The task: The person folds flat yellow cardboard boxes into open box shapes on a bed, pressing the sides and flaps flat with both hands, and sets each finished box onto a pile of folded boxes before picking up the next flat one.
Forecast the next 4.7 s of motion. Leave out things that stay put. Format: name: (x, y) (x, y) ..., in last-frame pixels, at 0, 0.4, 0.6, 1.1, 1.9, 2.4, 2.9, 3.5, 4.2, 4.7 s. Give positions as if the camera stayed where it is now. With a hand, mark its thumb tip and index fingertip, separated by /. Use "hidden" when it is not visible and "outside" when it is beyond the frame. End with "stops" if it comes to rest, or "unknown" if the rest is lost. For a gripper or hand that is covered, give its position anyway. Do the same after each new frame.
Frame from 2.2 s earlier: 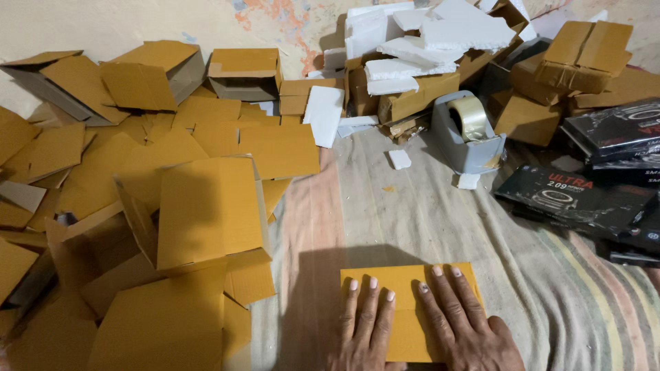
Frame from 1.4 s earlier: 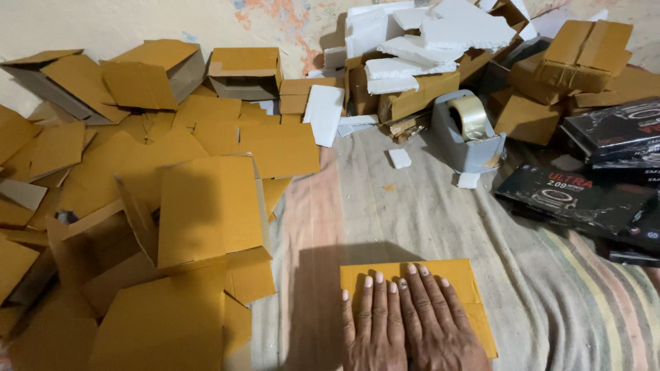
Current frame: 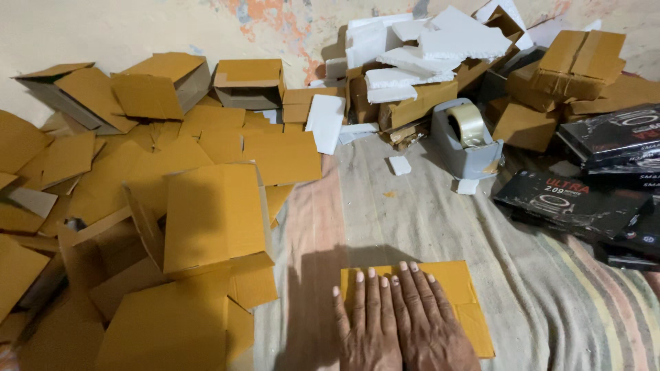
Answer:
left hand: (396, 314)/(381, 277) (396, 361)/(363, 283) (396, 347)/(361, 283) (400, 353)/(364, 285) (402, 359)/(362, 288) (387, 340)/(365, 283) (387, 318)/(374, 281) (406, 360)/(370, 289) (402, 351)/(386, 290) (401, 297)/(378, 260)
right hand: (397, 321)/(396, 275) (444, 321)/(437, 277) (443, 321)/(437, 279) (438, 323)/(438, 279) (433, 334)/(434, 277) (423, 331)/(434, 278) (394, 332)/(392, 283) (396, 359)/(405, 287) (402, 352)/(408, 292) (409, 307)/(422, 262)

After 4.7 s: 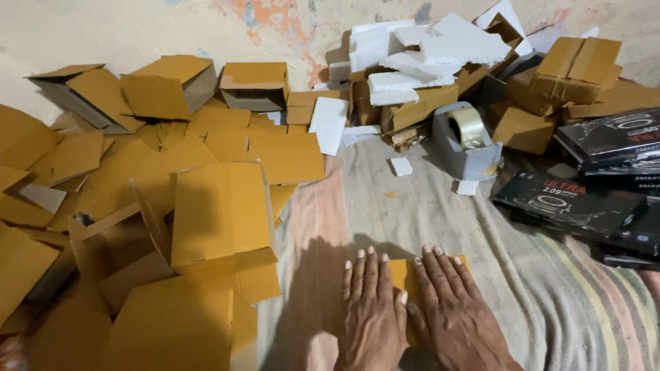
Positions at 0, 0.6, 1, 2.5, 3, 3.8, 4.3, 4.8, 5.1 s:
small yellow cardboard box: (412, 303) (415, 306) (415, 304) (417, 308) (415, 310) (413, 307) (409, 309) (411, 269) (406, 313)
left hand: (402, 295)/(379, 259) (386, 283)/(367, 252) (397, 277)/(384, 251) (388, 274)/(385, 276) (392, 268)/(384, 276) (386, 263)/(377, 258) (358, 289)/(361, 296) (382, 322)/(335, 243) (299, 306)/(324, 274)
right hand: (410, 305)/(422, 260) (423, 283)/(432, 244) (406, 285)/(414, 245) (404, 282)/(407, 274) (405, 278)/(414, 271) (387, 324)/(398, 265) (455, 291)/(460, 287) (507, 258)/(480, 223) (488, 327)/(474, 287)

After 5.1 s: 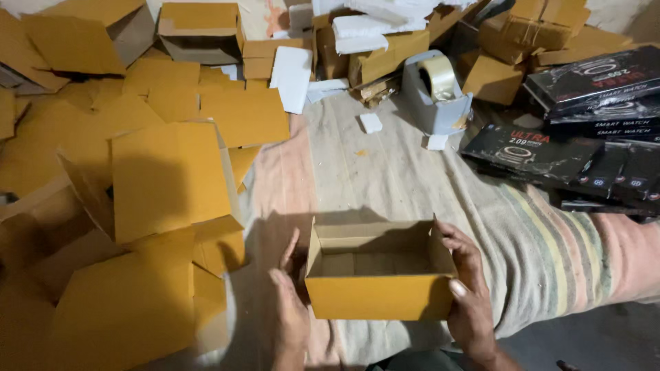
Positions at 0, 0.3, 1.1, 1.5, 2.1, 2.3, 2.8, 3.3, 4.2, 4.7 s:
left hand: (271, 273)/(296, 239) (301, 251)/(315, 234) (316, 275)/(304, 249) (316, 279)/(307, 250) (349, 289)/(335, 242) (347, 291)/(334, 240) (345, 312)/(332, 239) (357, 298)/(337, 244) (304, 277)/(330, 259) (328, 271)/(325, 246)
right hand: (456, 277)/(443, 240) (460, 304)/(449, 238) (436, 251)/(431, 240) (414, 245)/(400, 224) (440, 235)/(431, 209) (445, 237)/(424, 218) (435, 247)/(424, 222) (431, 242)/(425, 227) (473, 284)/(425, 245) (426, 262)/(427, 233)

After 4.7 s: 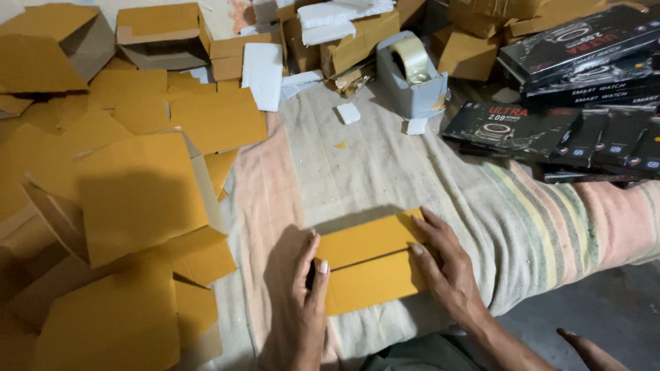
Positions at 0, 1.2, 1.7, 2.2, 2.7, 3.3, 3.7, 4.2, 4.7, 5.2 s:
left hand: (320, 268)/(315, 244) (344, 222)/(333, 230) (352, 226)/(341, 231) (379, 215)/(378, 216) (336, 221)/(325, 227) (336, 237)/(329, 238) (328, 240)/(322, 231) (324, 235)/(318, 230) (335, 234)/(327, 239) (350, 223)/(332, 222)
right hand: (416, 249)/(415, 219) (389, 217)/(395, 210) (386, 219)/(389, 212) (393, 211)/(402, 205) (398, 210)/(400, 207) (365, 233)/(363, 208) (370, 229)/(371, 221) (323, 236)/(333, 230) (370, 238)/(371, 223) (376, 225)/(386, 207)

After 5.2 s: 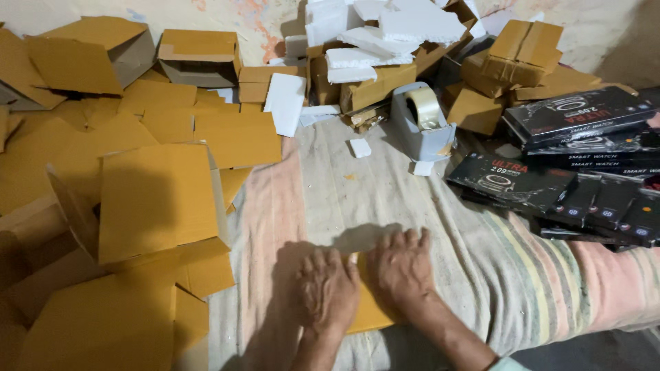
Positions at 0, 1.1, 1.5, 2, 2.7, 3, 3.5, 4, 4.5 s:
left hand: (349, 253)/(331, 249) (338, 258)/(325, 256) (344, 263)/(334, 260) (361, 331)/(341, 281) (355, 342)/(331, 277) (367, 333)/(357, 273) (371, 316)/(364, 267) (368, 293)/(354, 254) (346, 259)/(323, 251)
right hand: (374, 257)/(385, 242) (386, 267)/(395, 243) (383, 256)/(394, 243) (380, 317)/(389, 261) (418, 302)/(413, 259) (386, 309)/(372, 269) (401, 301)/(394, 260) (371, 276)/(370, 245) (395, 253)/(399, 239)

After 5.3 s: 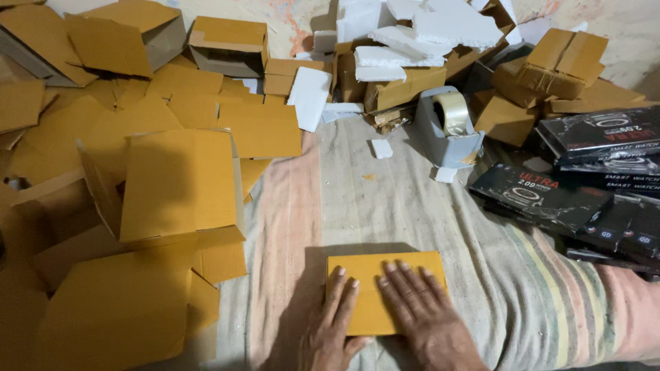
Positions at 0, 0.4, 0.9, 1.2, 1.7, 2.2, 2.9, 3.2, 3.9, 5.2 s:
left hand: (371, 342)/(352, 278) (378, 342)/(371, 274) (370, 300)/(349, 263) (362, 260)/(358, 242) (365, 259)/(362, 267) (358, 250)/(350, 249) (378, 284)/(364, 248) (389, 351)/(365, 272) (384, 282)/(365, 250) (347, 270)/(318, 253)
right hand: (394, 322)/(384, 276) (393, 316)/(389, 272) (404, 309)/(410, 261) (373, 273)/(374, 258) (391, 267)/(400, 268) (404, 251)/(411, 252) (389, 289)/(413, 246) (377, 339)/(379, 265) (395, 294)/(404, 252) (438, 276)/(452, 247)

